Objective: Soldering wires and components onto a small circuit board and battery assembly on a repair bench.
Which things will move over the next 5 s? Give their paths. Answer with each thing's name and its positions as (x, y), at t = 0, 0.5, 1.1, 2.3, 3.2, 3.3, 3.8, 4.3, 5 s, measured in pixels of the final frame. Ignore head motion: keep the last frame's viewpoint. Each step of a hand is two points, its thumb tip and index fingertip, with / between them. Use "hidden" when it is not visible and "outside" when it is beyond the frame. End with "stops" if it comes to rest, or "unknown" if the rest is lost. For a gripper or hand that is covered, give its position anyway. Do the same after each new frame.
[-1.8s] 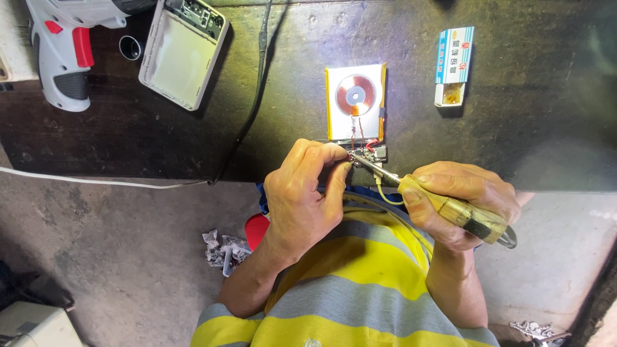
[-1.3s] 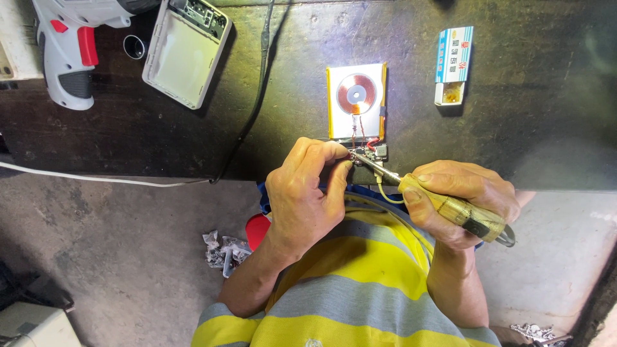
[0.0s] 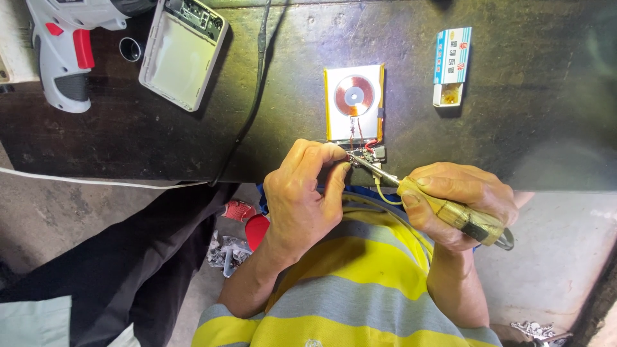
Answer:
soldering iron with yellow wooden handle: (434, 203) (432, 204) (432, 205) (432, 204) (434, 201) (435, 201) (450, 205) (459, 199) (437, 199)
right hand: (406, 187)/(427, 184) (406, 188)/(425, 183) (406, 189)/(425, 184) (407, 189)/(425, 183) (405, 186)/(427, 183) (406, 183)/(429, 182) (430, 189)/(437, 187) (428, 201)/(450, 180) (415, 186)/(431, 179)

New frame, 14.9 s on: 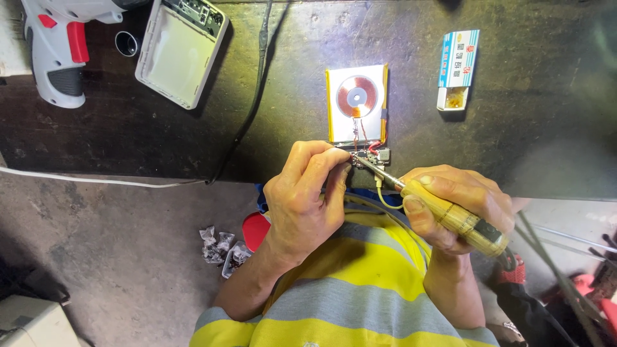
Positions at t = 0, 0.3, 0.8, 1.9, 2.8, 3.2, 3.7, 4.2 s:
soldering iron with yellow wooden handle: (434, 204) (434, 205) (435, 204) (437, 204) (436, 204) (443, 205) (450, 204) (459, 193)
left hand: (340, 161)/(346, 157) (340, 161)/(346, 157) (341, 161)/(347, 157) (342, 160)/(346, 156) (340, 160)/(345, 156) (341, 157)/(346, 154) (344, 152)/(346, 146) (347, 151)/(347, 146)
right hand: (411, 191)/(430, 185) (409, 191)/(430, 186) (410, 190)/(429, 184) (409, 188)/(429, 183) (410, 189)/(429, 183) (416, 189)/(436, 183) (424, 197)/(443, 183) (429, 199)/(450, 172)

